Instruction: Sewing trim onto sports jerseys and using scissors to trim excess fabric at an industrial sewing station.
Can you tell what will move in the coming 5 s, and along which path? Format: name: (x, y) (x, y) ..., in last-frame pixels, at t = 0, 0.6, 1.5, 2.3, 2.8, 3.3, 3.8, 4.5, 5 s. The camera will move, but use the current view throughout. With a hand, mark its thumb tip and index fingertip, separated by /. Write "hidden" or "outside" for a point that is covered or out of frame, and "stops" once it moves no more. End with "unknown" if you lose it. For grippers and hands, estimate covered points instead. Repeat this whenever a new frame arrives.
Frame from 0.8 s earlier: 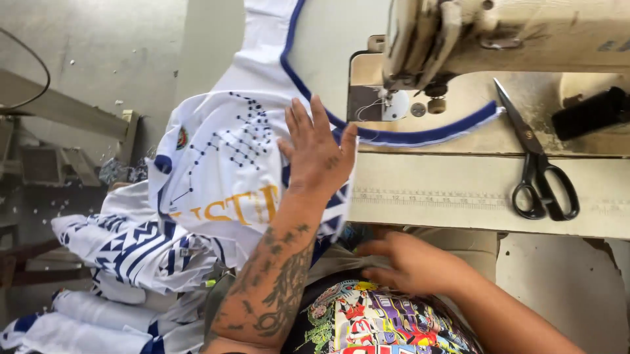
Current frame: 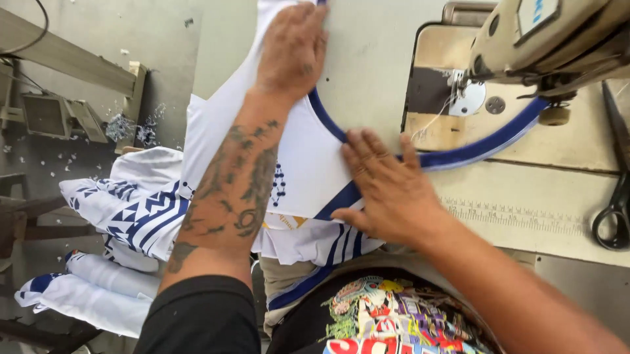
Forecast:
white jersey with navy pattern and trim: (281, 177) (285, 172) (294, 180) (305, 164) (294, 184) (285, 201) (289, 200) (281, 200) (291, 191)
black tailor's scissors: (620, 172) (624, 174) (417, 238) (446, 222) (592, 241) outside outside (508, 282) (448, 274)
long navy trim strip: (487, 144) (472, 133) (472, 133) (489, 123) hidden hidden hidden hidden hidden
left hand: (324, 30)/(327, 7) (368, 176)/(365, 158) (381, 180)/(382, 142) (411, 150)/(416, 146) unknown
right hand: (333, 212)/(343, 145) (604, 220)/(608, 202) (417, 284)/(413, 238) (437, 277)/(439, 223) (569, 289)/(587, 250) (403, 249)/(411, 196) (468, 264)/(483, 204) outside/(521, 294) (460, 341)/(440, 288)

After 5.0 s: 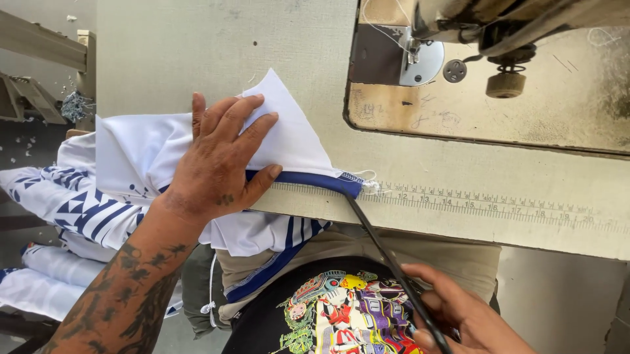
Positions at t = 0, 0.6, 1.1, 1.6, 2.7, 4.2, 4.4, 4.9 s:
white jersey with navy pattern and trim: (217, 172) (215, 168) (213, 170) (209, 167) (205, 164) (198, 163) stops
black tailor's scissors: (394, 265) (387, 249) (374, 240) (363, 229) (341, 211) (296, 155) (298, 154) (288, 145)
right hand: (412, 330)/(398, 271) (402, 317)/(385, 258) (387, 303)/(380, 248) (376, 295)/(372, 241) (362, 274)/(362, 224) (328, 223)/(333, 182) (329, 220)/(336, 180) (323, 206)/(329, 164)

